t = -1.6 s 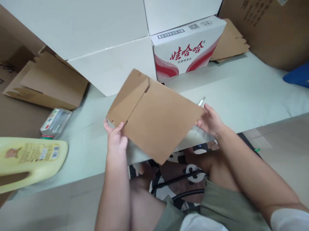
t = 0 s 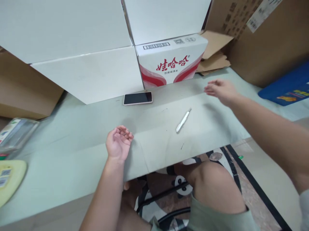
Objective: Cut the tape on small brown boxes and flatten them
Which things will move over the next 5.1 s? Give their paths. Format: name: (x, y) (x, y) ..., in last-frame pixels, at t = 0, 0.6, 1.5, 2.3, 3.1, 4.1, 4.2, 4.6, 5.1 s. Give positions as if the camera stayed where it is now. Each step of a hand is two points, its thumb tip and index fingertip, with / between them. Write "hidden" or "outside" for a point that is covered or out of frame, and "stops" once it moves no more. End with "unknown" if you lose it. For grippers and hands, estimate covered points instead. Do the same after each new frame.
small brown cardboard box: (27, 89) (27, 89) (16, 95) hidden (151, 128) (148, 122) (151, 121) (154, 123) (151, 122)
slim silver-white utility knife: (183, 121) (178, 128) outside hidden hidden hidden hidden hidden hidden
left hand: (118, 127)/(122, 130) (98, 135)/(105, 138) (22, 170)/(25, 171) outside (111, 146)/(102, 121) (124, 156)/(106, 151) (125, 154)/(106, 151) (125, 149)/(110, 138) (128, 144)/(116, 142)
right hand: (208, 85)/(209, 85) (182, 127)/(178, 130) outside unknown

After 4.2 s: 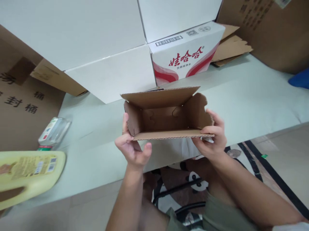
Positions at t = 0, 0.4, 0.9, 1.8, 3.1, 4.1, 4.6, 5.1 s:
small brown cardboard box: hidden hidden (168, 116) (180, 118) (184, 130) (164, 131) (175, 128) (174, 144)
slim silver-white utility knife: hidden hidden hidden (216, 126) (205, 123) (192, 143) (204, 141) (194, 142)
left hand: (150, 143)/(133, 141) (148, 139)/(134, 130) (149, 136)/(138, 134) (152, 128)/(139, 122) (162, 136)/(161, 119) (139, 128)/(144, 124) (159, 124)/(166, 125) (162, 134)/(169, 123)
right hand: (190, 134)/(197, 134) (194, 138)/(200, 134) (191, 135)/(194, 131) (198, 120)/(208, 108) (195, 123)/(188, 117) (177, 144)/(176, 116) (184, 142)/(184, 122) (179, 144)/(177, 124)

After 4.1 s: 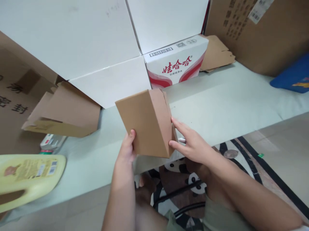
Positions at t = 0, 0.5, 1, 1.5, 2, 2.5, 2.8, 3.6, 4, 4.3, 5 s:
small brown cardboard box: (147, 123) (164, 121) (159, 125) (168, 125) (163, 125) (162, 125) (162, 124) (160, 126) (160, 125) stops
slim silver-white utility knife: (182, 140) (194, 137) (185, 138) (188, 137) (194, 133) (192, 135) (192, 134) (190, 133) (190, 135) (193, 137) (193, 141)
left hand: (134, 129)/(140, 126) (154, 126)/(161, 127) (155, 133)/(161, 124) (164, 134)/(169, 125) (164, 134)/(169, 126) (163, 135)/(168, 127) (163, 135)/(168, 127) (162, 136)/(160, 123) stops
right hand: (169, 142)/(168, 117) (175, 140)/(175, 122) (170, 142)/(168, 124) unknown

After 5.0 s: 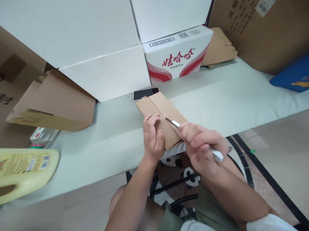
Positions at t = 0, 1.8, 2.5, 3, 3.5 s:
small brown cardboard box: (162, 119) (150, 116) (147, 116) (150, 139) (148, 136)
slim silver-white utility knife: (194, 137) (198, 118) stops
left hand: (160, 130)/(161, 119) (126, 128)/(132, 120) (134, 127)/(129, 124) unknown
right hand: (202, 147)/(191, 152) (170, 131)/(173, 118) (173, 125)/(177, 118) (192, 123)/(187, 123) (189, 122)/(188, 121)

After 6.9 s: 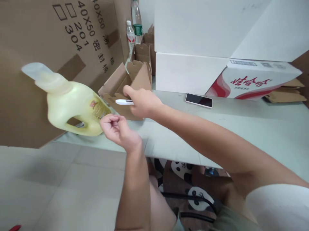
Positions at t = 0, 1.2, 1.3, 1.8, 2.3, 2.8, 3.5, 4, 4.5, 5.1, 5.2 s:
small brown cardboard box: (127, 89) (235, 124) (232, 123) (227, 123) (228, 124) (223, 130) (207, 121) (229, 110) (233, 116) (229, 124) (231, 125)
slim silver-white utility knife: (126, 102) outside outside (308, 128) (294, 137) (299, 138) outside outside outside outside outside
left hand: (123, 119)/(117, 123) (194, 103)/(186, 107) (193, 106)/(189, 105) (197, 114)/(197, 118) (199, 117)/(191, 117) (203, 115)/(191, 114) (176, 106)/(170, 103) (196, 115)/(193, 114) (196, 115)/(199, 122) (214, 124)/(212, 115) (213, 123)/(214, 117)
right hand: (132, 106)/(126, 96) (267, 138)/(242, 126) (257, 134)/(239, 128) (233, 130)/(232, 124) (237, 134)/(241, 122) (244, 135)/(234, 133) (236, 140)/(227, 126) (231, 143)/(252, 122) (232, 146)/(241, 127) (224, 150)/(222, 131) (227, 150)/(225, 131)

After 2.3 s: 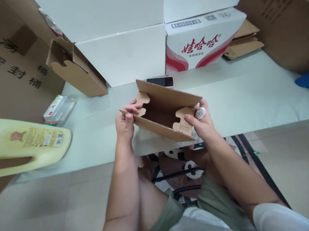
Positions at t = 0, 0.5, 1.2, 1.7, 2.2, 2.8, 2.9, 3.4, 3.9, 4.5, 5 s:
small brown cardboard box: (164, 110) (163, 118) (148, 113) (162, 95) (172, 98) (164, 110) (165, 111) (173, 112) (169, 113) stops
slim silver-white utility knife: (200, 114) (202, 114) (199, 120) (198, 129) (200, 130) (191, 130) (194, 129) (247, 124) (200, 126) (193, 130) (211, 106)
left hand: (128, 116)/(136, 113) (139, 109)/(138, 108) (114, 107)/(114, 103) (137, 111)/(146, 106) (149, 106)/(159, 110) (158, 113)/(158, 102) (157, 113)/(161, 104) (162, 113)/(167, 103) (164, 113)/(167, 104) (164, 114)/(167, 105) (158, 113)/(161, 103)
right hand: (184, 115)/(188, 99) (188, 115)/(185, 114) (183, 121)/(179, 107) (178, 127)/(191, 99) (176, 132)/(182, 108) (174, 136)/(170, 116) (175, 136)/(171, 116) (197, 118)/(197, 107) (191, 122)/(186, 122) (186, 125)/(181, 126) (199, 111)/(203, 104)

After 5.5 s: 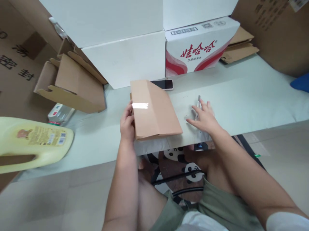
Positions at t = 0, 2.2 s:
right hand: (187, 120)/(190, 109) (205, 112)/(204, 112)

